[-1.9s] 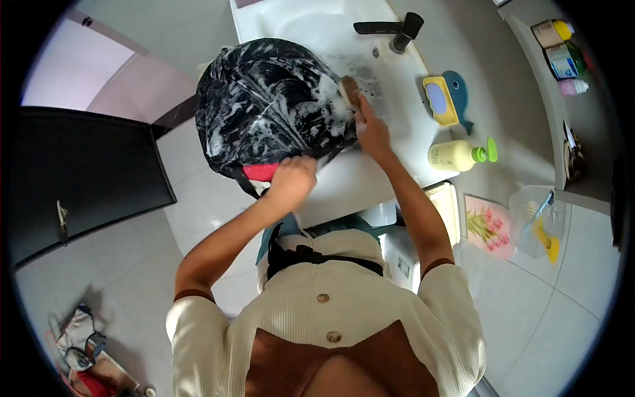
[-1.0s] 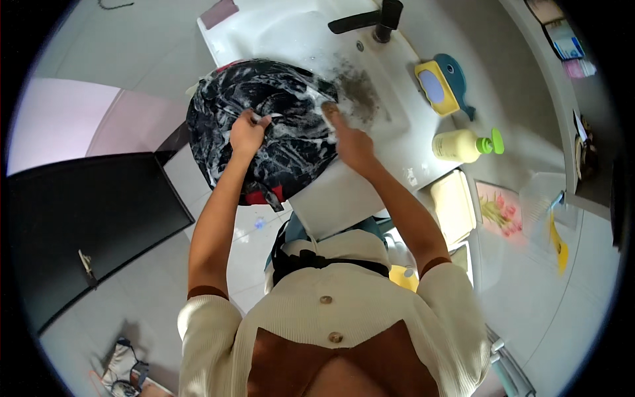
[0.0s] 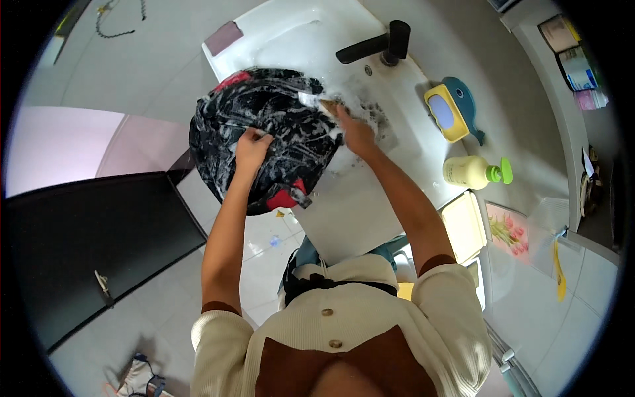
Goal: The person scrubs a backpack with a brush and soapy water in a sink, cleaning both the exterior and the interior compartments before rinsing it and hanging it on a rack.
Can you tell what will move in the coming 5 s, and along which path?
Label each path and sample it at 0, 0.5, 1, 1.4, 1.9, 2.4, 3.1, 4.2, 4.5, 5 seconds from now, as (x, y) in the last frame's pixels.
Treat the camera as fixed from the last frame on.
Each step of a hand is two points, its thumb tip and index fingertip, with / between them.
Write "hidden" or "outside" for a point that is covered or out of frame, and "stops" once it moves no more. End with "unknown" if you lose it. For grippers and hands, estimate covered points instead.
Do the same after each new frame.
wooden scrub brush: (332, 109) (309, 124) (318, 123) (308, 124) (289, 125) (302, 122) (272, 138) (267, 149) (280, 135) (287, 130)
left hand: (268, 136)/(264, 136) (255, 136)/(256, 138) (253, 135)/(255, 137) (253, 134)/(255, 137) (260, 134)/(261, 136) (260, 138)/(252, 140) (258, 140)/(255, 140) (262, 152)/(255, 154) stops
right hand: (344, 126)/(340, 107) (317, 150)/(314, 126) (325, 143)/(322, 120) (316, 147)/(311, 123) (304, 149)/(298, 125) (314, 143)/(305, 120) (296, 164)/(277, 140) (294, 170)/(272, 152) (306, 159)/(282, 140) (311, 155)/(288, 131)

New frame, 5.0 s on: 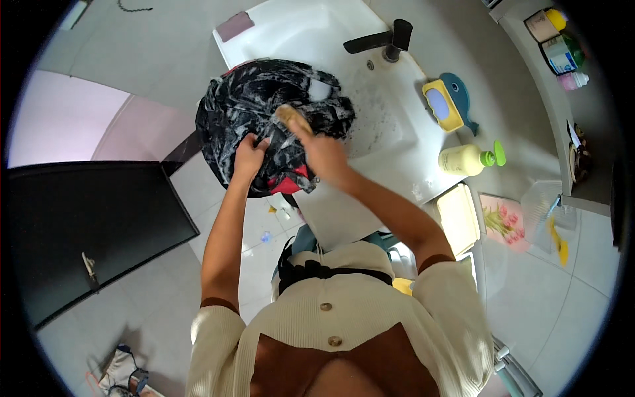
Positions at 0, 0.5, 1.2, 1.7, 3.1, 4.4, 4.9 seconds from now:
wooden scrub brush: (293, 120) (293, 117) (273, 144) (287, 127) (365, 99) (349, 78) (344, 73)
left hand: (265, 140)/(259, 143) (280, 127)/(269, 124) (269, 153)/(266, 153) (269, 151)/(265, 152) (265, 146)/(265, 151) (258, 173)/(258, 168) (260, 178)/(259, 174)
right hand: (314, 146)/(294, 121) (315, 137)/(296, 116) (304, 161)/(280, 144) (308, 146)/(288, 129) (367, 127)/(365, 105) (348, 103)/(356, 88) (342, 92)/(342, 88)

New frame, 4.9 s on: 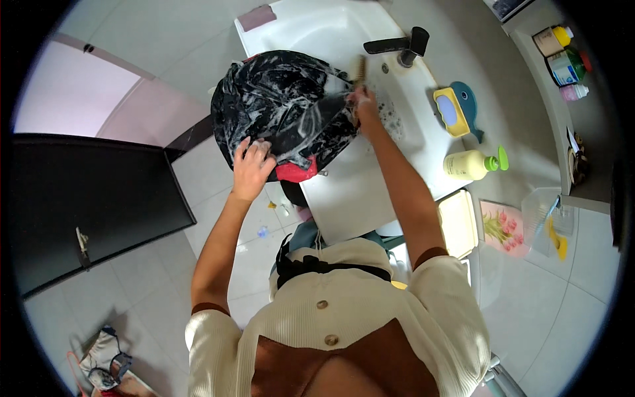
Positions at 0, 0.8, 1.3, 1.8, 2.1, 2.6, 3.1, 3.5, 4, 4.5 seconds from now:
wooden scrub brush: (361, 73) (295, 143) (303, 123) (306, 115) (313, 109) (301, 120) (307, 125) (339, 114) (327, 126) (363, 101)
left hand: (269, 163)/(270, 160) (281, 164)/(286, 152) (283, 162)/(283, 158) (284, 156)/(282, 152) (284, 154)/(281, 152) (260, 145)/(261, 138) (282, 151)/(280, 148) (292, 149)/(285, 142) (288, 152)/(288, 148) (326, 144)/(330, 127)
right hand: (357, 91)/(357, 88) (326, 159)/(309, 139) (321, 149)/(300, 129) (320, 145)/(302, 125) (327, 135)/(317, 116) (314, 145)/(305, 119) (325, 146)/(317, 123) (341, 138)/(334, 117) (341, 146)/(336, 124) (356, 116)/(372, 107)

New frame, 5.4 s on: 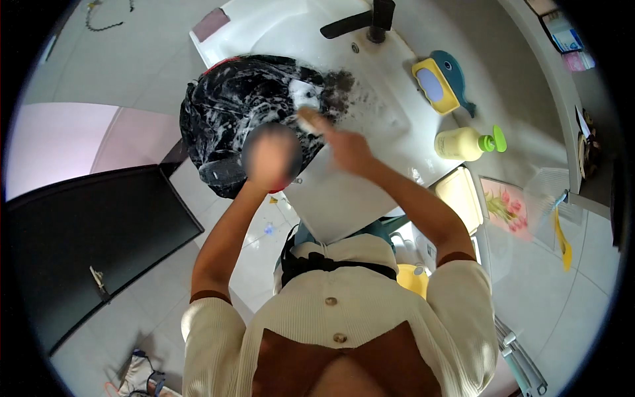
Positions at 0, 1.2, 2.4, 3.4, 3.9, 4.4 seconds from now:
wooden scrub brush: (312, 120) (353, 89) (309, 120) (294, 122) (277, 129) (282, 123)
left hand: (287, 151)/(293, 137) (287, 156)/(288, 145) (283, 155)/(273, 139) (276, 152)/(257, 136) (267, 158)/(250, 142) (268, 156)/(248, 143)
right hand: (334, 143)/(320, 121) (365, 116)/(360, 90) (316, 145)/(308, 122) (305, 148)/(292, 127) (301, 154)/(280, 132) (301, 144)/(286, 124)

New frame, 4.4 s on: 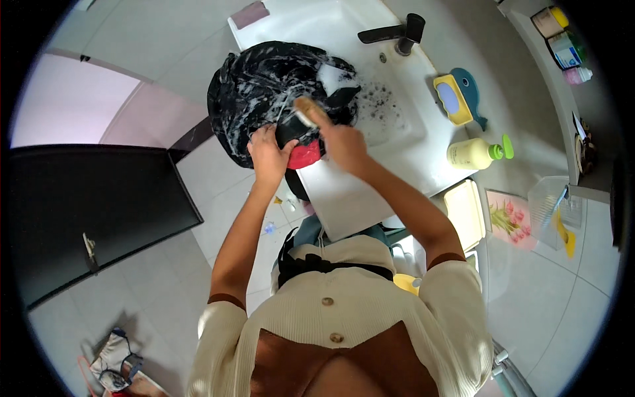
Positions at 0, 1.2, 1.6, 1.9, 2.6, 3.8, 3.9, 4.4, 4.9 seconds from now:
black and red backpack: (281, 103) (282, 103) (283, 103) (280, 104) (280, 103) (283, 106) (284, 104) (282, 107) (318, 101)
wooden scrub brush: (311, 112) (344, 103) (382, 93) (363, 91) (340, 111) (321, 115) (344, 109) (342, 114) (390, 70)
left hand: (292, 141)/(274, 126) (261, 148)/(254, 129) (262, 146)/(257, 131) (264, 142)/(259, 129) (262, 142)/(260, 129) (276, 133)/(265, 145) (277, 132)/(266, 143) (239, 138)/(213, 140) (326, 123)/(321, 132)
right hand: (325, 135)/(314, 114) (348, 121)/(342, 100) (385, 119)/(388, 94) (364, 123)/(365, 95) (348, 136)/(339, 113) (344, 136)/(330, 116) (347, 129)/(337, 111) (336, 131)/(353, 111) (391, 90)/(397, 78)

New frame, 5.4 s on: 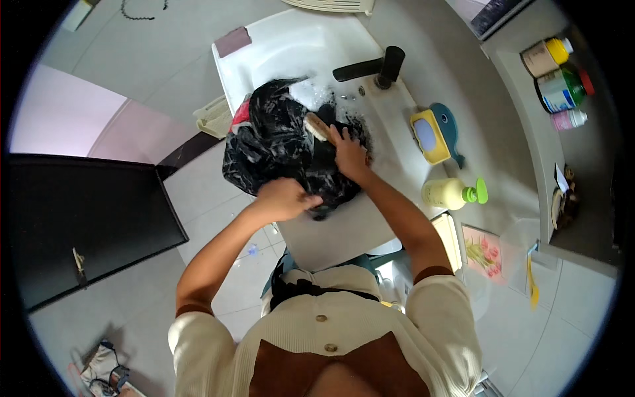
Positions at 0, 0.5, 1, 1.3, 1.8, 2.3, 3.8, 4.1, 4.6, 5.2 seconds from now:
black and red backpack: (295, 149) (303, 126) (320, 117) (325, 117) (323, 121) (327, 121) (325, 132) (327, 128) (325, 123) (318, 135)
wooden scrub brush: (319, 128) (321, 111) (326, 107) (319, 117) (320, 123) (327, 96) (332, 120) (335, 119) (339, 117) (291, 110)
left hand: (319, 191)/(300, 197) (298, 162)/(283, 125) (325, 162)/(310, 141) (296, 120)/(292, 103) (308, 121)/(302, 105) (307, 121)/(297, 105) (323, 155)/(311, 125) (323, 165)/(317, 148) (301, 127)/(286, 112) (286, 148)/(279, 136)
right hand: (343, 147)/(334, 123) (333, 121)/(334, 117) (352, 121)/(355, 110) (343, 132)/(340, 111) (336, 143)/(344, 131) (340, 116)/(342, 108) (347, 147)/(349, 128) (353, 147)/(350, 125) (342, 134)/(347, 118) (285, 126)/(296, 132)

